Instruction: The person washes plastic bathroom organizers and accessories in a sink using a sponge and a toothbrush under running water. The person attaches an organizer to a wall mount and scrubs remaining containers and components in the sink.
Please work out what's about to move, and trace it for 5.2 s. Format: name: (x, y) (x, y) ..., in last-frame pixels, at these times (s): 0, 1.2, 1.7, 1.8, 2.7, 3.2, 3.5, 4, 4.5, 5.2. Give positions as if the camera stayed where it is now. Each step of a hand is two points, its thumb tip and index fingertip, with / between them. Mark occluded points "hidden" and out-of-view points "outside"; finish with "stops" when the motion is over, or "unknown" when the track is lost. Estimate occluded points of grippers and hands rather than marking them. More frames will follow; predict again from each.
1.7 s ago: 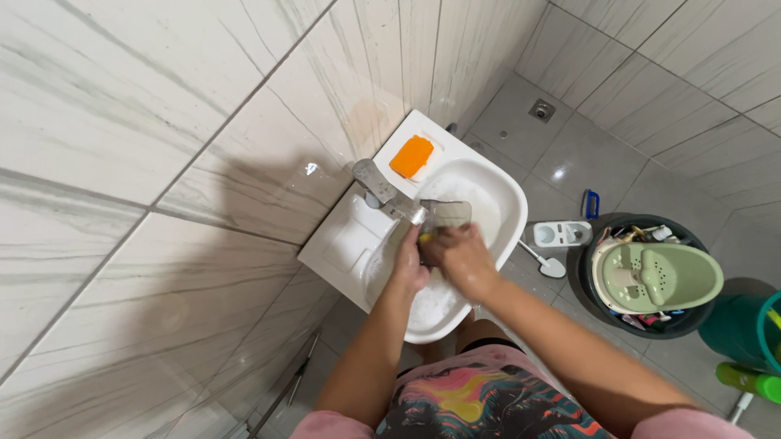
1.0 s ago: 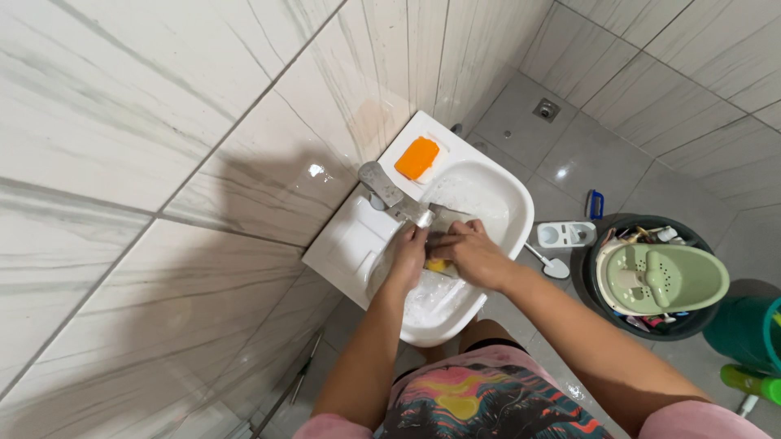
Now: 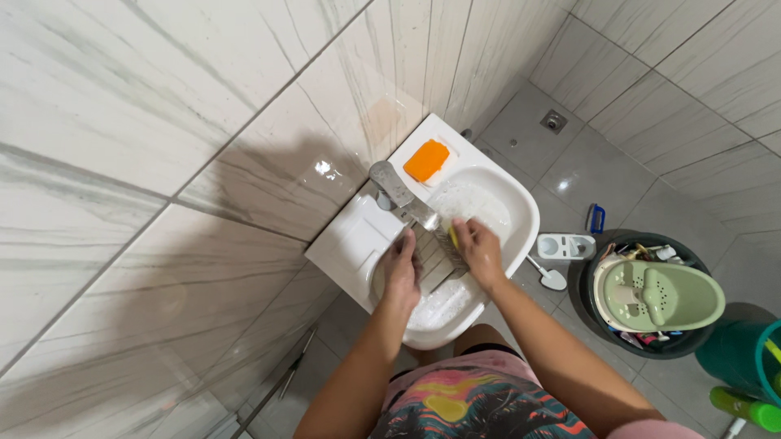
translucent gray plastic soap tray: (434, 259) (453, 236) (442, 251) (445, 251) (444, 248) (449, 252) (453, 251) (435, 248) (447, 258) (461, 245)
yellow sponge with dark scouring pad: (455, 237) (427, 250) (445, 218) (451, 218) (455, 226) (453, 225) (455, 225) (458, 225) (460, 224) (478, 231)
left hand: (409, 231)/(414, 236) (411, 225)/(451, 218) (448, 246)/(455, 239) (451, 249)/(457, 241) (447, 252)/(451, 245) (453, 251)/(458, 247) (454, 250)/(460, 246) (433, 240)/(432, 240) (420, 211)/(435, 217) (468, 245)/(448, 212)
right hand: (456, 225)/(460, 235) (433, 252)/(432, 222) (452, 220)/(443, 219) (453, 226)/(442, 222) (457, 238)/(443, 229) (461, 242)/(447, 236) (468, 235)/(455, 226) (463, 244)/(460, 238) (460, 222)/(452, 220) (476, 208)/(462, 217)

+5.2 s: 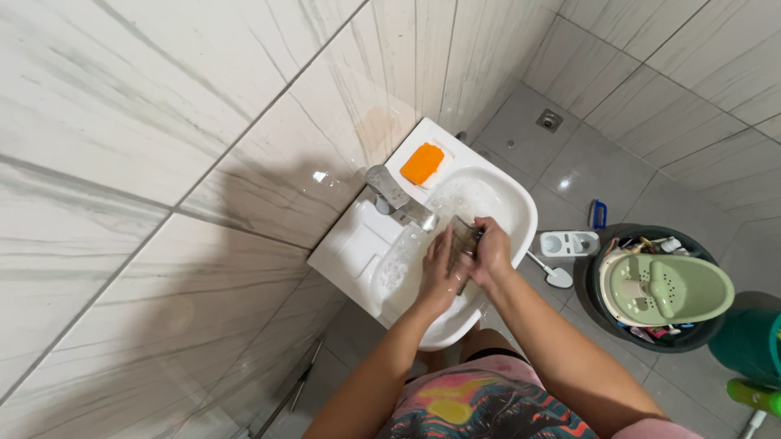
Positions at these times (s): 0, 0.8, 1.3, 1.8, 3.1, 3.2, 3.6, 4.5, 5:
translucent gray plastic soap tray: (460, 254) (430, 255) (438, 261) (434, 256) (450, 242) (450, 239) (455, 239) (433, 255) (446, 253)
yellow sponge with dark scouring pad: (476, 239) (455, 230) (452, 241) (450, 227) (436, 240) (431, 245) (438, 267) (437, 250) (444, 227)
left hand: (467, 253)/(445, 221) (403, 240)/(431, 235) (431, 243)/(437, 236) (433, 243)/(429, 241) (421, 231)/(434, 221) (423, 229)/(432, 214) (434, 217)/(443, 206) (422, 233)/(424, 231) (429, 231)/(427, 230)
right hand: (472, 216)/(459, 226) (455, 249)/(458, 241) (454, 258)/(460, 234) (463, 238)/(462, 217) (440, 246)/(439, 231) (439, 259)/(431, 246) (446, 279)/(435, 269) (438, 261)/(431, 244) (436, 237)/(442, 221)

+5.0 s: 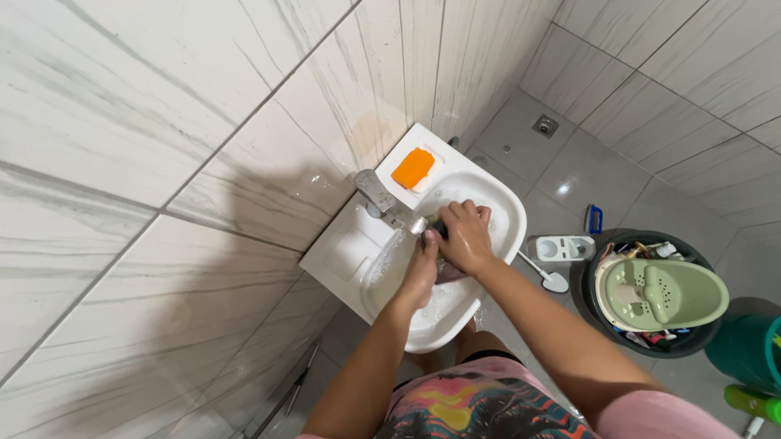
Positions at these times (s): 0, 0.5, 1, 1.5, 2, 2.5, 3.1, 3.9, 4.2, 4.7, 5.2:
translucent gray plastic soap tray: (444, 254) (436, 251) (454, 235) (443, 255) (448, 228) (424, 253) (413, 257) (436, 258) (444, 259) (436, 251) (441, 259)
yellow sponge with dark scouring pad: (442, 228) (454, 233) (482, 221) (469, 233) (473, 245) (465, 251) (436, 240) (437, 236) (462, 215) (470, 229) (478, 244)
left hand: (427, 232)/(426, 231) (422, 237)/(420, 234) (440, 246)/(433, 226) (433, 248)/(428, 237) (449, 229)/(457, 233) (434, 246)/(443, 240) (413, 250)/(425, 238) (444, 239)/(460, 223) (442, 245)/(455, 234) (426, 246)/(445, 243) (426, 259)/(421, 244)
right hand: (434, 238)/(440, 222) (466, 237)/(464, 218) (485, 231)/(484, 206) (469, 226)/(467, 225) (457, 246)/(472, 240) (458, 247)/(464, 242) (432, 255)/(439, 236) (429, 248)/(442, 213) (455, 225)/(465, 201) (456, 271)/(454, 263) (489, 244)/(480, 240)

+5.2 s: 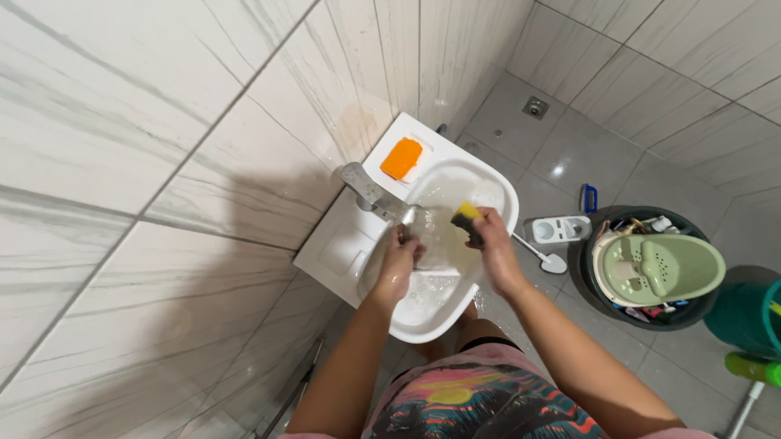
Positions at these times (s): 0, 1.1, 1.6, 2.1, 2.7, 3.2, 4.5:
translucent gray plastic soap tray: (433, 240) (412, 223) (419, 242) (440, 216) (446, 220) (453, 216) (437, 244)
yellow sponge with dark scouring pad: (467, 222) (448, 216) (438, 229) (427, 243) (434, 246) (439, 251) hidden
left hand: (418, 241)/(413, 226) (404, 226)/(416, 226) (408, 237)/(412, 230) (418, 216)/(435, 218) (426, 217)/(439, 223) (435, 213)/(445, 218) (431, 233)/(446, 241)
right hand: (479, 221)/(469, 218) (442, 220)/(448, 222) (459, 249)/(452, 232) (441, 255)/(434, 238) (448, 259)/(435, 243) (451, 256)/(436, 242) (469, 253)/(466, 245)

